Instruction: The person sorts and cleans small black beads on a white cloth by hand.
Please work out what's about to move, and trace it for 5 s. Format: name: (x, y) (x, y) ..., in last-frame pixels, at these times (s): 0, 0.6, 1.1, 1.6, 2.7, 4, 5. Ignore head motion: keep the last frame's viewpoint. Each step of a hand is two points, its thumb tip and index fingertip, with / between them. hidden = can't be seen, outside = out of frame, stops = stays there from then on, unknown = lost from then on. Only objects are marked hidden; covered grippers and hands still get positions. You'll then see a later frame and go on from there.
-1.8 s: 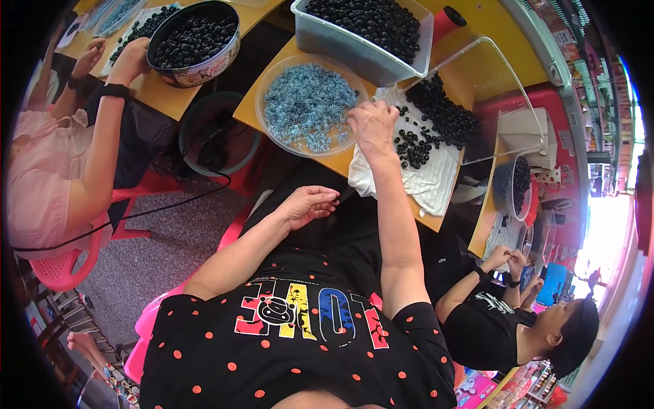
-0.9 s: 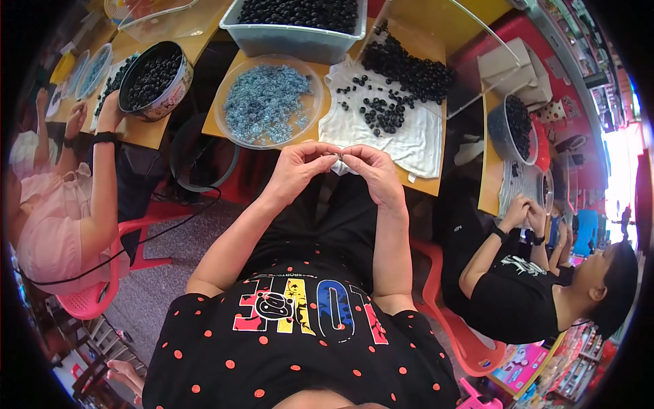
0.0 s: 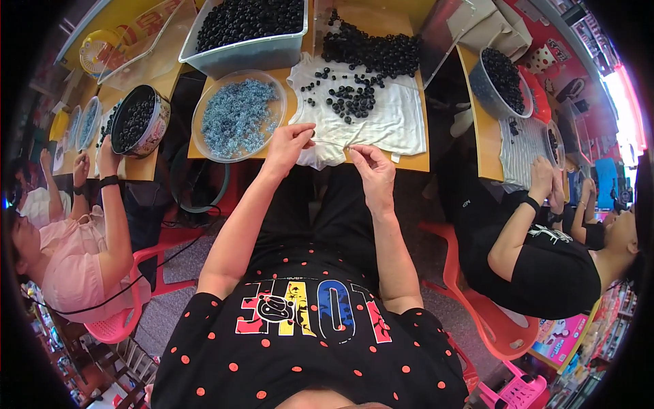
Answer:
small black bead: hidden (324, 162) (318, 162) (302, 156) (300, 156) (290, 126) hidden
left hand: (312, 132)/(315, 128) (317, 165)/(323, 156) (313, 166)/(318, 159) (292, 159)/(301, 151) (290, 158)/(296, 149) (281, 123)/(290, 117) (313, 147)/(318, 142)
right hand: (351, 153)/(350, 149) (332, 166)/(334, 156) (324, 168)/(324, 159) (319, 106)/(322, 100) (308, 161)/(307, 153) (343, 168)/(341, 154) (344, 130)/(346, 118)

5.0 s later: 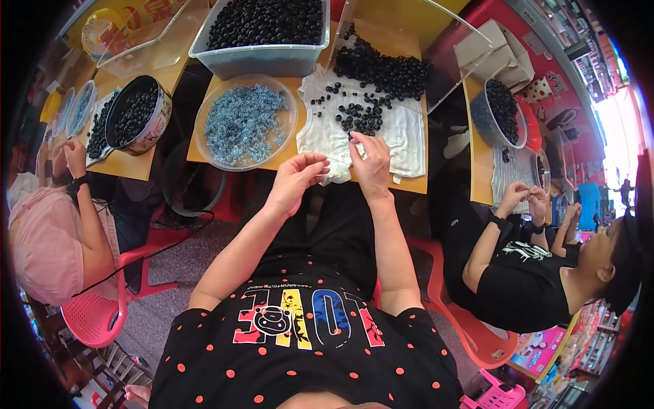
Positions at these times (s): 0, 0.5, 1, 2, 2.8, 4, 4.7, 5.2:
small black bead: (350, 136) hidden hidden (305, 169) (308, 171) (318, 171) (315, 174) (318, 184)
small black bead: hidden hidden hidden hidden hidden (330, 166) (318, 176) (324, 183)
left hand: (320, 162)/(325, 158) (318, 165)/(323, 163) (318, 172)/(321, 169) (297, 169)/(302, 162) (302, 172)/(305, 165) (307, 170)/(312, 165) (306, 174)/(310, 167) (309, 181)/(315, 168)
right hand: (349, 148)/(352, 136) (351, 145)/(357, 136) (349, 141)/(353, 135) (325, 153)/(327, 148) (311, 181)/(310, 169) (335, 170)/(332, 160) (323, 182)/(321, 171) (319, 193)/(317, 175)

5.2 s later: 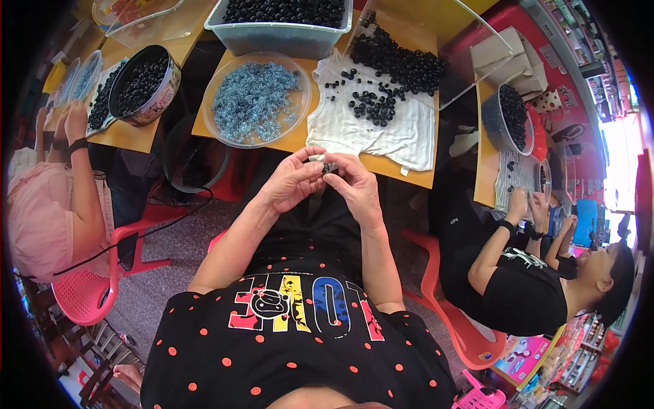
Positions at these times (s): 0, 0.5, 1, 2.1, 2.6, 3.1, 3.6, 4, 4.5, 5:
small black bead: hidden hidden hidden (342, 136) (303, 150) (297, 165) (282, 158) (283, 160) (279, 160) (295, 144)
left hand: (318, 164)/(324, 151) (321, 169)/(325, 160) outside (322, 144)/(324, 136) (295, 153)/(300, 146) (287, 164)/(293, 158) (271, 158)/(277, 152) (273, 161)/(278, 154) (268, 161)/(274, 154) (285, 146)/(290, 137)
right hand: (327, 177)/(327, 159) (328, 180)/(327, 165) (347, 172)/(344, 159) (343, 143)/(346, 131) (305, 157)/(307, 148) (301, 104)/(301, 101) (301, 104)/(302, 101) (302, 106)/(301, 103) (298, 105)/(295, 101) (329, 127)/(322, 119)

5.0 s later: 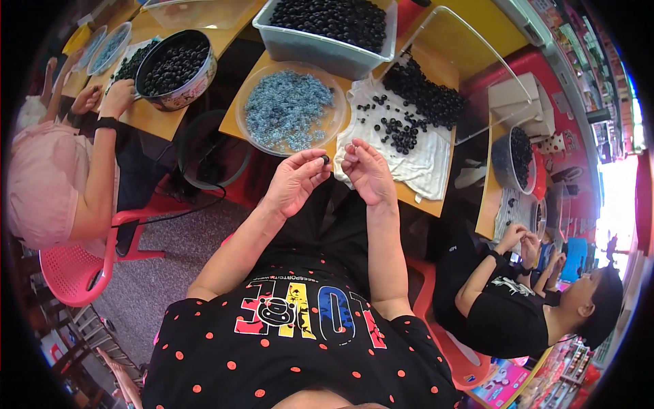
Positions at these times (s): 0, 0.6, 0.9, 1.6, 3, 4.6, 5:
small black bead: (325, 160) (345, 167) (341, 169) (333, 174) (349, 171) (348, 173) hidden
left hand: (316, 160)/(321, 152) (336, 167)/(340, 160) (332, 169)/(336, 162) (326, 174)/(329, 169) (340, 170)/(345, 163) (341, 167)/(347, 161) (365, 15)/(358, 19)
right hand: (359, 149)/(354, 140) (351, 172)/(351, 160) (342, 180)/(346, 165) (380, 145)/(381, 138) (362, 182)/(363, 172) (360, 198)/(362, 183) (356, 205)/(356, 194)

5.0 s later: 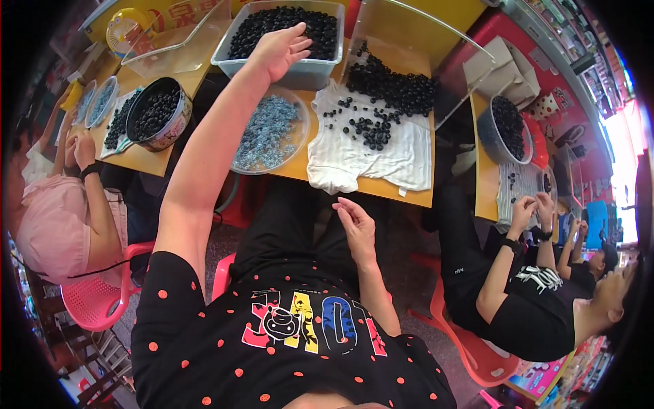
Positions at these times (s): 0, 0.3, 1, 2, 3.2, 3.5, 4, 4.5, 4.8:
tiny translucent blue piece: hidden hidden hidden hidden (334, 161) (339, 164) (342, 165) (347, 162) (363, 154)
left hand: (303, 27)/(303, 32) (320, 147)/(329, 149) (291, 216)/(298, 224) (299, 188)/(303, 183) (328, 163)/(331, 161) (333, 167)/(336, 164) (336, 167)/(339, 166) (339, 163)/(342, 162) (339, 159)/(340, 161)
right hand: (339, 210)/(339, 199) (362, 198)/(362, 191) (356, 130)/(354, 122) (315, 175)/(316, 158) (337, 159)/(340, 149) (342, 164)/(345, 155) (345, 168)/(344, 163) (348, 166)/(347, 159) (364, 159)/(364, 152)

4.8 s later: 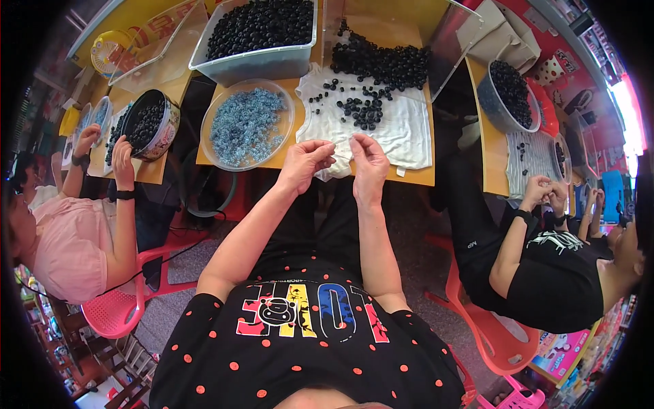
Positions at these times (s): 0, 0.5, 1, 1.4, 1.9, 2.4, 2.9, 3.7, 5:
small black bead: hidden hidden (320, 154) (320, 160) (304, 161) (308, 161) (307, 161) (313, 175) hidden
small black bead: hidden hidden hidden hidden hidden (322, 156) (319, 163) (318, 177) hidden
left hand: (329, 144)/(332, 146) (324, 132)/(331, 128) (312, 155)/(316, 147) (311, 162)/(316, 154) (295, 164)/(301, 155) (299, 163)/(305, 154) (298, 164)/(302, 156) (303, 172)/(310, 166) (302, 197)/(306, 186)
right hand: (354, 141)/(354, 134) (358, 142)/(359, 134) (326, 157)/(324, 147) (328, 155)/(326, 146) (345, 121)/(345, 118) (327, 159)/(324, 149) (322, 169)/(321, 158) (315, 183)/(315, 170) (308, 206)/(306, 192)

